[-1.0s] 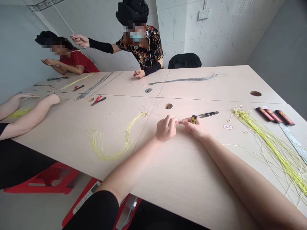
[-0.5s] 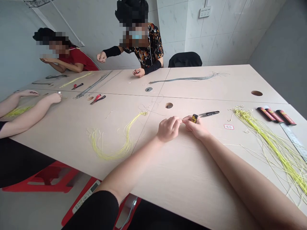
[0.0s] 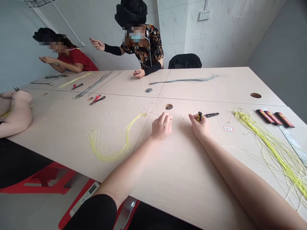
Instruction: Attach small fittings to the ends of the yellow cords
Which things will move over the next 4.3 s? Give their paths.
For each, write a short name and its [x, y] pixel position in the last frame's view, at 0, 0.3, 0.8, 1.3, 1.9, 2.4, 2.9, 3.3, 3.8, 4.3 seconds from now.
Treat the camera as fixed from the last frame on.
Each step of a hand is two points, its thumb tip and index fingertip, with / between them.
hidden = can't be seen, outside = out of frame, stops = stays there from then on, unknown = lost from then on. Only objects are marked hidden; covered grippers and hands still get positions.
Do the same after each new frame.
black and yellow lighter: [199, 117] [199, 117] [198, 116] [199, 116] [195, 117] [192, 122] [191, 126] [192, 121] stops
single thin yellow cord: [179, 119] [180, 119] [180, 119] [178, 121] [178, 123] [181, 128] [182, 131] [181, 125] stops
left hand: [169, 120]/[171, 121] [174, 124]/[174, 121] [172, 122]/[172, 125] [170, 121]/[174, 124] [173, 121]/[175, 123] [176, 125]/[178, 127] [177, 126]/[180, 129] [176, 123]/[178, 123] [181, 128]/[180, 128] [181, 127]/[181, 129]
right hand: [188, 115]/[192, 120] [189, 113]/[194, 121] [191, 112]/[192, 120] [189, 113]/[191, 117] [185, 115]/[189, 121] [183, 127]/[181, 127] [183, 133]/[181, 133] [183, 126]/[183, 128] [183, 124]/[183, 127] [183, 123]/[183, 126]

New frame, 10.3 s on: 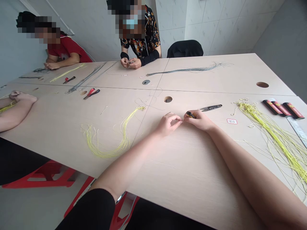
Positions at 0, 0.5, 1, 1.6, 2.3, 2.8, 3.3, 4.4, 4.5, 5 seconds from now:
left hand: [181, 121]/[181, 123] [177, 119]/[176, 118] [179, 118]/[181, 115] [180, 121]/[177, 124] [181, 124]/[179, 125] [182, 122]/[178, 124] [182, 123]/[177, 125] [180, 120]/[177, 123] stops

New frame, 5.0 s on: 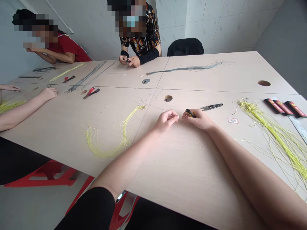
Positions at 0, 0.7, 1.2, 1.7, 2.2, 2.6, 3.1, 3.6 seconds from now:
black and yellow lighter: [190, 113] [185, 119] [184, 120] [184, 121] [192, 118] [190, 120] stops
right hand: [184, 118]/[185, 120] [184, 110]/[185, 124] [181, 114]/[187, 123] [180, 113]/[184, 123] [181, 114]/[182, 110] [179, 114]/[177, 112] [181, 114]/[178, 114] [180, 114]/[179, 115]

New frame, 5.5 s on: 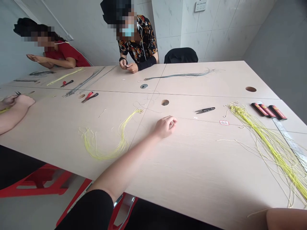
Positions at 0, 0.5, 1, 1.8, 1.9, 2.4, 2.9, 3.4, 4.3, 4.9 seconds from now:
black and yellow lighter: hidden hidden [261, 102] [248, 98] [253, 96] [260, 96] [259, 97] [258, 98] [260, 99] [260, 100]
left hand: [175, 125]/[176, 124] [175, 126]/[177, 125] [174, 127]/[177, 127] [169, 120]/[170, 119] [167, 119]/[164, 114] [162, 116]/[150, 111] [162, 117]/[150, 112] [165, 117]/[155, 112] [164, 117]/[152, 113] [164, 117]/[152, 114]

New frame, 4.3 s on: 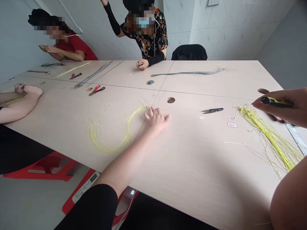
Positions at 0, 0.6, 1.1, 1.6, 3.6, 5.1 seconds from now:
black and yellow lighter: [276, 102] [276, 103] [278, 102] hidden [228, 111] [194, 119]
single thin yellow cord: hidden hidden hidden hidden [194, 114] [184, 121]
left hand: [169, 115]/[157, 110] [169, 114]/[157, 111] [169, 114]/[156, 109] [169, 115]/[162, 111] [175, 114]/[175, 117] [183, 118]/[182, 118]

